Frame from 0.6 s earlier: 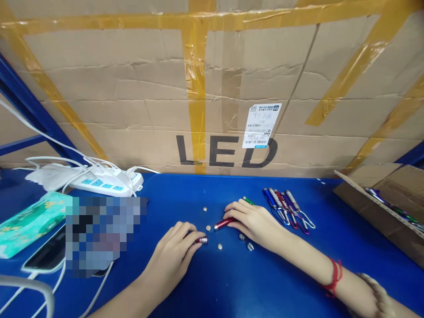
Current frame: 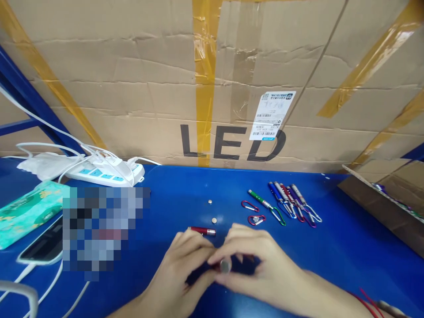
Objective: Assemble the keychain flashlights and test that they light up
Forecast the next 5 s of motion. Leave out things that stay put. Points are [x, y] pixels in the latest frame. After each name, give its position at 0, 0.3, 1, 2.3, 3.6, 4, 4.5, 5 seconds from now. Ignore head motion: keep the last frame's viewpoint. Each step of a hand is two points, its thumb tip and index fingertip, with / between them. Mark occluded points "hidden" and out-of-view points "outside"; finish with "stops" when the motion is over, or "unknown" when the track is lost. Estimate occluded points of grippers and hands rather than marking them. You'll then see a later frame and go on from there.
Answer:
red flashlight with label: [203, 231] [203, 231] [205, 238] [210, 230] [229, 228] [274, 182] [305, 173] [287, 180]
red flashlight body: [224, 264] [203, 242] [195, 229] [189, 224] [200, 223] [199, 199] [209, 205] [217, 202]
left hand: [217, 261]/[222, 260] [205, 248]/[213, 237] [197, 235]/[202, 234] [214, 231]/[198, 230] [231, 237]/[220, 230] [202, 197]/[205, 203] [209, 203]/[215, 202] unknown
right hand: [216, 275]/[208, 262] [245, 225]/[239, 213] [239, 239]/[229, 225] [224, 250]/[225, 252] [231, 230]/[234, 225] [276, 184]/[281, 180] [319, 173]/[321, 167] [293, 175]/[295, 172]

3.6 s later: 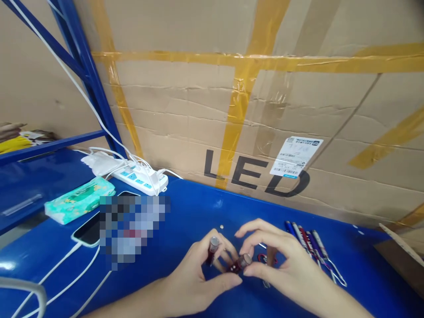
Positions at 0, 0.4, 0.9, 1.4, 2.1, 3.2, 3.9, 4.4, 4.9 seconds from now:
red flashlight with label: [239, 263] [289, 230] [324, 233] [304, 235] [255, 248] [236, 262] [222, 271] [228, 292] [232, 287]
red flashlight body: [213, 249] [213, 223] [221, 230] [228, 229] [239, 228] stops
silver end cap: hidden [259, 269] [259, 269] [259, 269] [259, 269] [264, 260] [239, 267] [241, 289] [239, 285]
left hand: [240, 273]/[230, 263] [217, 222]/[218, 229] [221, 230]/[227, 230] unknown
right hand: [240, 266]/[244, 261] [290, 234]/[295, 231] [332, 239]/[336, 233] [307, 232]/[309, 230] [258, 259]/[254, 251] [261, 266]/[266, 264] [240, 265]/[239, 267] [238, 294]/[244, 291] [231, 291]/[241, 292]

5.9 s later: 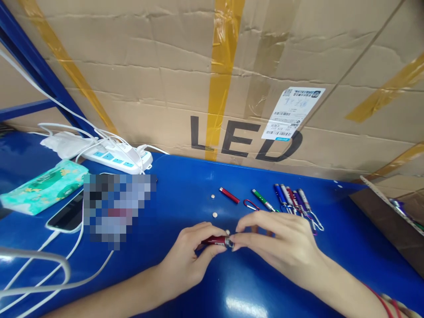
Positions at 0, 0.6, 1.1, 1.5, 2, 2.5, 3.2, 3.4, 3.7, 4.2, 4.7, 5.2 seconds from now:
red flashlight with label: [215, 240] [219, 250] [217, 243] [217, 243] [213, 238] [218, 240] [211, 233] [210, 238] [217, 245] [216, 252] [212, 249] [216, 253]
silver end cap: [229, 241] [231, 250] [226, 244] [226, 242] [225, 236] [223, 238] [222, 233] [221, 240] [227, 247] [228, 252] [223, 249] [223, 253]
left hand: [224, 242]/[230, 245] [226, 249]/[231, 257] [221, 243]/[227, 246] [223, 243]/[229, 242] [220, 239]/[229, 237] [216, 238]/[230, 234] [215, 235]/[224, 233] [216, 239]/[224, 242] [219, 245]/[227, 251] [220, 251]/[219, 259] [217, 248]/[214, 259] [215, 248]/[217, 259]
right hand: [241, 234]/[236, 242] [230, 245]/[233, 252] [223, 242]/[228, 244] [223, 241]/[229, 244] [223, 237]/[228, 238] [216, 247]/[226, 248] [224, 241]/[223, 228] [226, 241]/[220, 240] [223, 253]/[229, 246] [224, 259]/[231, 249] [218, 251]/[225, 249] [216, 256]/[224, 254]

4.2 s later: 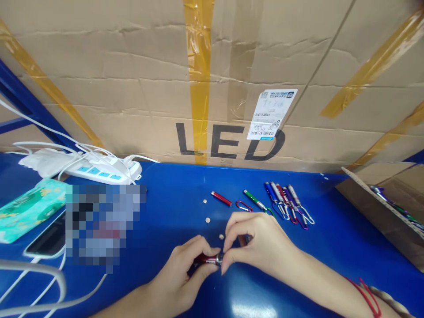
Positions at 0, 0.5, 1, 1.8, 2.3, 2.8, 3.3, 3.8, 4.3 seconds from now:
red flashlight with label: [208, 260] [204, 257] [209, 261] [199, 242] [195, 231] [197, 232] [200, 241] [201, 239] [202, 248]
silver end cap: [220, 259] [215, 255] [216, 260] [230, 213] [239, 217] stops
silver end cap: hidden hidden [246, 219] hidden hidden hidden [208, 239] [210, 237] [212, 247]
left hand: [213, 258]/[211, 267] [209, 256]/[206, 268] [208, 256]/[211, 268] [206, 242]/[209, 240] [197, 229]/[200, 227] [199, 231]/[203, 228] [204, 243]/[213, 237] [203, 242]/[211, 237] [202, 248]/[211, 250]
right hand: [216, 267]/[223, 255] [211, 259]/[217, 255] [209, 264]/[217, 260] [230, 214]/[233, 215] [246, 221]/[246, 216] [244, 215]/[243, 216] [215, 240]/[212, 239] [214, 234]/[214, 238] [215, 243]/[215, 247]

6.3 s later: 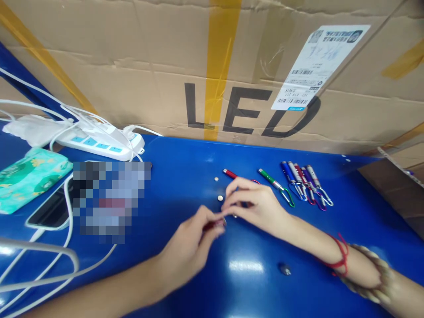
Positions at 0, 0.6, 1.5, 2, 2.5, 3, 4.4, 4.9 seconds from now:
silver end cap: [285, 269] [285, 269] [230, 204] [224, 222] [226, 217] [225, 221] [224, 228] [224, 228]
left hand: [218, 231]/[221, 235] [214, 225]/[218, 223] [222, 229]/[224, 229] [223, 230]/[226, 236] [218, 220]/[225, 222] [221, 225]/[228, 225] [219, 229]/[225, 238] [219, 229]/[226, 228]
right hand: [221, 215]/[222, 217] [313, 300]/[302, 285] [227, 203]/[221, 204] [224, 236]/[229, 223] [226, 214]/[226, 217] [226, 221]/[229, 223] [222, 227]/[228, 234] [222, 233]/[227, 233]

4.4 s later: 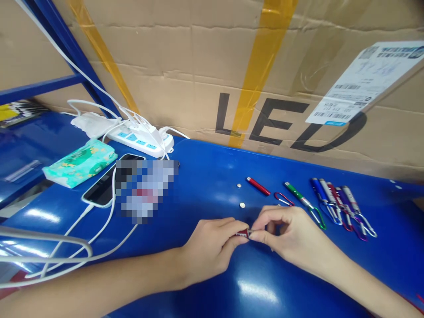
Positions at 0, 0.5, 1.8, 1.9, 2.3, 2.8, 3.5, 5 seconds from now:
red flashlight with label: [240, 234] [237, 231] [232, 220] [232, 218] [230, 220] [231, 225] [235, 239] [243, 263]
silver end cap: [250, 233] [249, 233] [244, 219] [242, 215] [234, 212] [235, 219] [239, 237] [246, 263]
red carabiner clip: hidden hidden [296, 215] [298, 216] [267, 213] [249, 225] [263, 249] [263, 271]
left hand: [244, 233]/[248, 243] [243, 233]/[249, 234] [244, 222]/[241, 228] [243, 218]/[237, 230] [245, 220]/[234, 234] [244, 227]/[229, 236] [243, 235]/[236, 250] [250, 262]/[238, 280]
right hand: [247, 232]/[253, 240] [246, 238]/[250, 239] [306, 220]/[290, 217] [308, 221]/[291, 219] [277, 226]/[269, 224] [252, 238]/[247, 235] [261, 257]/[252, 236] [261, 276]/[256, 262]

